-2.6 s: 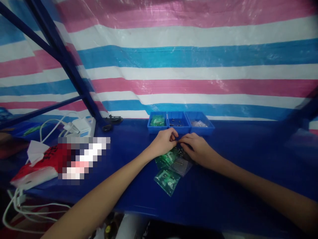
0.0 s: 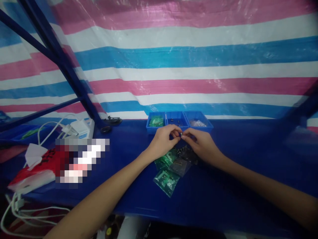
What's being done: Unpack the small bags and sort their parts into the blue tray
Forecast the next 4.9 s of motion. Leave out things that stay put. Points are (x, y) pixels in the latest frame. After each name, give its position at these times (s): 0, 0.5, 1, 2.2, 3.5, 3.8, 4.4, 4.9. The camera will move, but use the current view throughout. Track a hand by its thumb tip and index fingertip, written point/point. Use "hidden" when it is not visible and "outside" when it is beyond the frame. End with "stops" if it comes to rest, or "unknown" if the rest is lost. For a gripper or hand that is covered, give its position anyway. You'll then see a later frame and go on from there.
left hand: (179, 138)/(182, 133) (184, 137)/(183, 137) (184, 134)/(180, 143) (171, 132)/(172, 129) (177, 141)/(177, 140) (184, 139)/(180, 139) (181, 141)/(181, 139) (182, 140)/(178, 142)
right hand: (183, 137)/(183, 139) (185, 134)/(183, 133) (184, 136)/(183, 136) (178, 118)/(177, 119) (183, 140)/(183, 145) (182, 142)/(180, 141) (184, 139)/(184, 144) (184, 139)/(181, 139)

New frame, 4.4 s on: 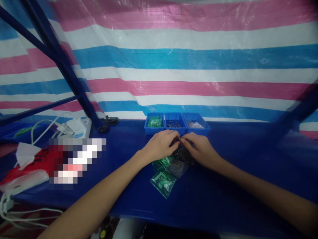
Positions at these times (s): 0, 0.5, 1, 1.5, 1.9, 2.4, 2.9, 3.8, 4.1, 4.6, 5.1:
left hand: (179, 142)/(179, 141) (180, 141)/(176, 143) (178, 139)/(180, 137) (180, 139)/(178, 140) (180, 137)/(177, 141) (181, 140)/(177, 140) (179, 137)/(180, 138) (173, 137)/(173, 138) stops
right hand: (182, 140)/(182, 146) (182, 140)/(179, 140) (182, 138)/(182, 144) (184, 137)/(180, 138) (182, 140)/(179, 142) (185, 137)/(181, 138) (181, 139)/(182, 145) (181, 146)/(180, 147) (181, 153)/(181, 154) (183, 150)/(183, 154) (188, 150)/(184, 154)

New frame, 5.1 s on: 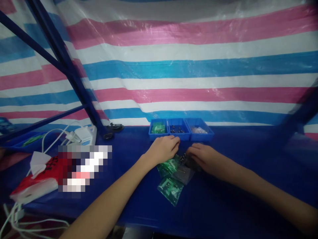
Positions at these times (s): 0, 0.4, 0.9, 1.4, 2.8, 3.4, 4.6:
left hand: (178, 144)/(178, 145) (179, 144)/(179, 145) (189, 149)/(188, 147) (187, 146)/(186, 146) (186, 145)/(188, 145) (185, 147)/(185, 144) (180, 148)/(178, 150)
right hand: (194, 155)/(190, 159) (196, 150)/(190, 154) (192, 146)/(190, 148) (188, 147)/(189, 146) (189, 148)/(190, 153) (190, 144)/(188, 146) (186, 153)/(184, 156)

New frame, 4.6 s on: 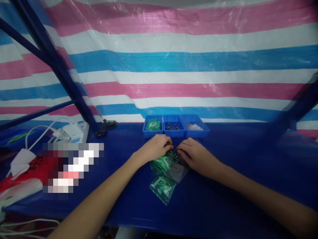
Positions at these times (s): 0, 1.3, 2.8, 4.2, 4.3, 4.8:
left hand: (173, 146)/(172, 147) (180, 145)/(178, 138) (182, 144)/(181, 144) (170, 146)/(173, 145) stops
right hand: (180, 151)/(177, 154) (181, 146)/(178, 146) (185, 141)/(179, 140) (179, 148)/(177, 152) (178, 148)/(178, 152) (180, 146)/(177, 148)

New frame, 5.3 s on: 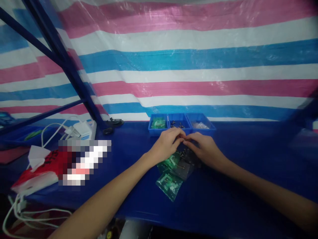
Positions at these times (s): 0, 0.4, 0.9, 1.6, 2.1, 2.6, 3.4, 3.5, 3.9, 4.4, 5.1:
small bag with green circuit board: (170, 161) (170, 161) (170, 161) (170, 161) (170, 161) (170, 161) (173, 156) (174, 154) (179, 143) (190, 136) (186, 139)
left hand: (182, 139)/(185, 140) (183, 141)/(188, 138) (185, 139)/(185, 137) (185, 143)/(183, 141) (184, 139)/(182, 138) (174, 135)/(175, 134) (179, 165)/(175, 148) (179, 160)/(177, 147) (178, 128)/(180, 135) (183, 146)/(186, 126) (181, 144)/(190, 129)
right hand: (185, 141)/(183, 143) (186, 139)/(186, 143) (186, 140)/(185, 141) (187, 139)/(186, 140) (185, 141)/(186, 143) (180, 121)/(180, 120) (182, 155)/(179, 156) (183, 154)/(179, 156) (183, 151)/(180, 141) (188, 141)/(185, 138) (191, 136)/(185, 138)

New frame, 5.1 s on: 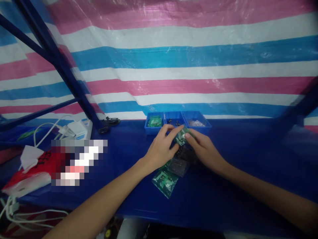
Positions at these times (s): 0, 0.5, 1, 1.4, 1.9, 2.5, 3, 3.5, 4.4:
small bag with green circuit board: (181, 137) (179, 134) (180, 134) (181, 133) (178, 131) (178, 133) (181, 132) (156, 117) (155, 121)
left hand: (177, 142)/(185, 126) (176, 135)/(176, 135) (180, 143)/(182, 130) (175, 138)/(183, 131) (176, 136)/(173, 121) (175, 139)/(178, 130) (179, 140)/(181, 131) (153, 116)/(154, 112) (166, 147)/(168, 144)
right hand: (186, 134)/(180, 136) (183, 137)/(179, 133) (183, 136)/(187, 144) (183, 138)/(181, 143) (184, 137)/(183, 134) (185, 135)/(184, 127) (186, 128)/(187, 124) (160, 109)/(158, 110) (182, 146)/(179, 147)

